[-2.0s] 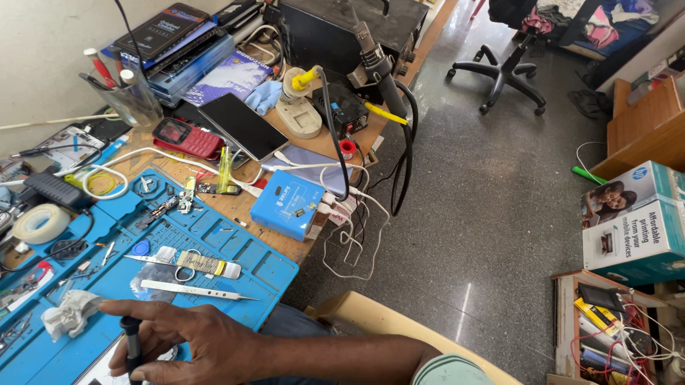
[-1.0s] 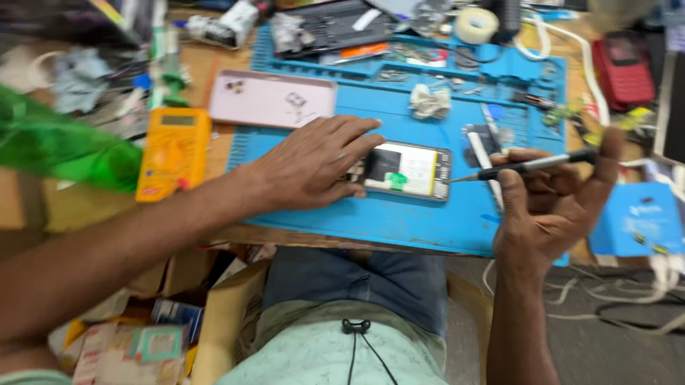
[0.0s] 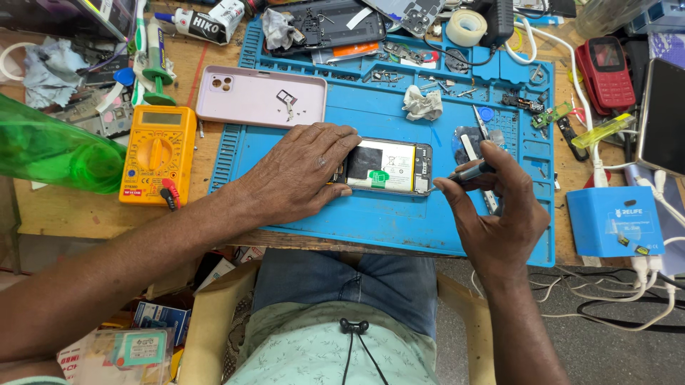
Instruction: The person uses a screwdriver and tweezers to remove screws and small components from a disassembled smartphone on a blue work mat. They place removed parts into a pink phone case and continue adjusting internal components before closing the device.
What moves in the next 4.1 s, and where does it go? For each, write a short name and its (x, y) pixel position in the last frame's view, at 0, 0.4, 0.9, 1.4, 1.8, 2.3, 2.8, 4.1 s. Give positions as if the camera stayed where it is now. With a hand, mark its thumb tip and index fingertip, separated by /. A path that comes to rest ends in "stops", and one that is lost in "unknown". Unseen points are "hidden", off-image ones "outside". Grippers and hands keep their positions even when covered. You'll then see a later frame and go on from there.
black and silver precision screwdriver: (467, 173) (463, 174) (471, 173) (466, 175) (451, 172) (459, 162) (461, 163) (473, 168)
left hand: (345, 196)/(356, 139) (345, 195)/(353, 138) (345, 195)/(353, 137) (343, 195)/(353, 137) (394, 182)/(422, 124) (459, 189)/(483, 136) (453, 190)/(476, 131) (410, 175)/(418, 177)
right hand: (440, 184)/(487, 149) (440, 183)/(480, 145) (450, 179)/(503, 146) (439, 181)/(497, 151) (439, 186)/(465, 142) (460, 168)/(482, 131) (457, 167)/(476, 126) (455, 180)/(511, 129)

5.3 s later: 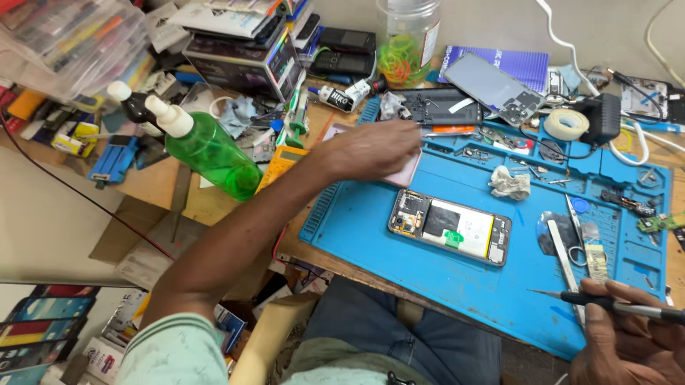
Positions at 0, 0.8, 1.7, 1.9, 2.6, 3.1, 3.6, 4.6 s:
black and silver precision screwdriver: (619, 307) (556, 256) (539, 254) (527, 243) (533, 241) (533, 242) (535, 244) (632, 299)
left hand: (413, 162)/(414, 157) (464, 260)/(492, 227) (462, 259)/(490, 224) (484, 256)/(526, 218) (520, 273)/(551, 224) (515, 267)/(540, 223) (488, 246)/(498, 244) (503, 267)/(504, 259)
right hand: (597, 306)/(616, 292) (530, 261)/(585, 232) (512, 253)/(551, 227) (515, 258)/(542, 221) (522, 246)/(540, 213) (515, 249)/(540, 209) (521, 258)/(566, 208) (594, 301)/outside

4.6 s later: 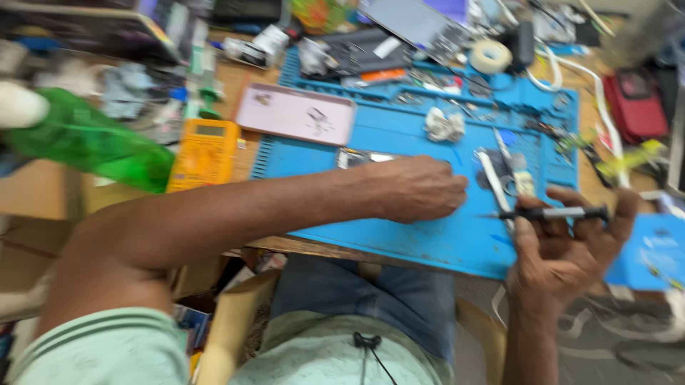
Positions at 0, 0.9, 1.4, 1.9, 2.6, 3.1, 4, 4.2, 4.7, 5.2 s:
black and silver precision screwdriver: (548, 214) (528, 196) (485, 159) (477, 160) (476, 162) (470, 150) (470, 151) stops
left hand: (438, 208)/(439, 200) (306, 113)/(311, 108) (399, 217)/(419, 159) (392, 211)/(415, 162) (392, 212)/(413, 166) (463, 167)/(485, 116) (460, 174)/(483, 123) (457, 179)/(476, 134) (437, 164)/(442, 160) (429, 173)/(434, 173)
right hand: (518, 223)/(631, 205) (514, 211)/(580, 181) (471, 168)/(515, 122) (468, 165)/(510, 120) (459, 166)/(501, 123) (458, 158)/(472, 112) (461, 163)/(485, 112) (459, 163)/(489, 112) (465, 170)/(501, 109) (454, 174)/(507, 107)

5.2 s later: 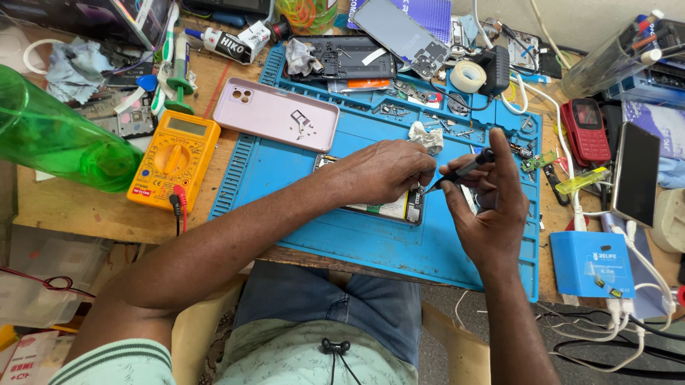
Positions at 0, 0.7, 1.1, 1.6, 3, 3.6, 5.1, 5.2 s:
black and silver precision screwdriver: (460, 171) (503, 183) (513, 206) (468, 187) (451, 180) (516, 191) (450, 183) (451, 184)
left hand: (415, 184)/(419, 185) (415, 189)/(417, 185) (426, 190)/(424, 181) (404, 191)/(416, 189) (405, 191)/(418, 185) (321, 134)/(331, 130) (374, 224)/(397, 175) (374, 224)/(397, 176)
right hand: (440, 188)/(496, 129) (480, 192)/(567, 160) (491, 210)/(583, 188) (452, 195)/(510, 158) (443, 192)/(475, 152) (488, 198)/(562, 160) (432, 192)/(469, 155) (430, 192)/(468, 158)

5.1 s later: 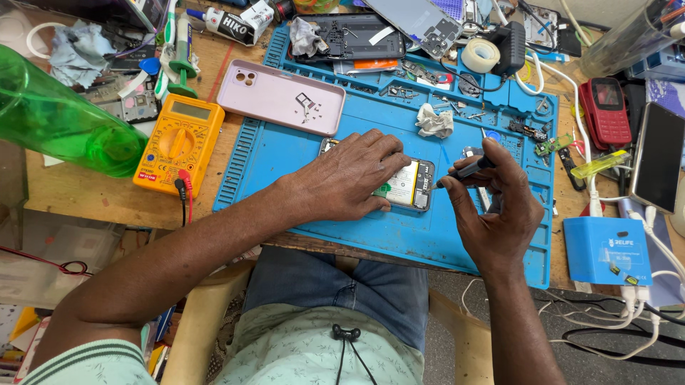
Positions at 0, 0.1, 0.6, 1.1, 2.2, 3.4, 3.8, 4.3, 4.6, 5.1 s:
black and silver precision screwdriver: (466, 171) (466, 172) (465, 168) (460, 168) (465, 169) (527, 192) (518, 198) (529, 164) (476, 151) (470, 146)
left hand: (384, 212)/(409, 163) (384, 213)/(410, 163) (446, 185)/(473, 132) (456, 194)/(477, 129) (441, 196)/(457, 163) (432, 191)/(433, 181) (328, 104)/(326, 98) (368, 157)/(375, 128) (396, 218)/(411, 165) (392, 216)/(408, 163)
right hand: (446, 180)/(487, 141) (444, 180)/(486, 145) (454, 170)/(473, 129) (457, 170)/(476, 137) (457, 180)/(490, 129) (494, 202)/(599, 176) (493, 207)/(586, 177) (488, 181)/(572, 140) (463, 157)/(514, 110) (450, 151)/(499, 106)

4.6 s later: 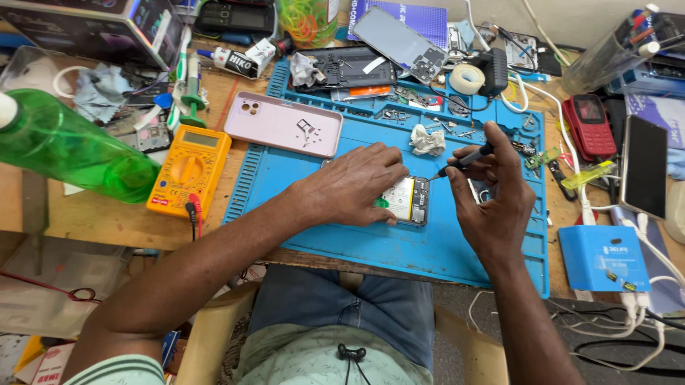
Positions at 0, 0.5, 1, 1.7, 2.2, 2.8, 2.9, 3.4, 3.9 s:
black and silver precision screwdriver: (461, 164) (456, 159) (452, 162) (454, 154) (454, 155) (457, 157) (457, 156) (461, 155) (503, 152)
left hand: (391, 229)/(403, 179) (388, 227)/(400, 177) (431, 186)/(455, 142) (446, 181)/(459, 133) (446, 181)/(459, 138) (418, 168)/(423, 168) (416, 172)/(420, 173) (418, 176)/(419, 175) (426, 179)/(423, 175)
right hand: (451, 170)/(492, 125) (438, 164)/(478, 122) (446, 164)/(465, 120) (451, 158)/(467, 121) (451, 159)/(475, 118) (446, 167)/(480, 116) (444, 171)/(480, 116) (447, 170)/(495, 110) (479, 165)/(563, 121)

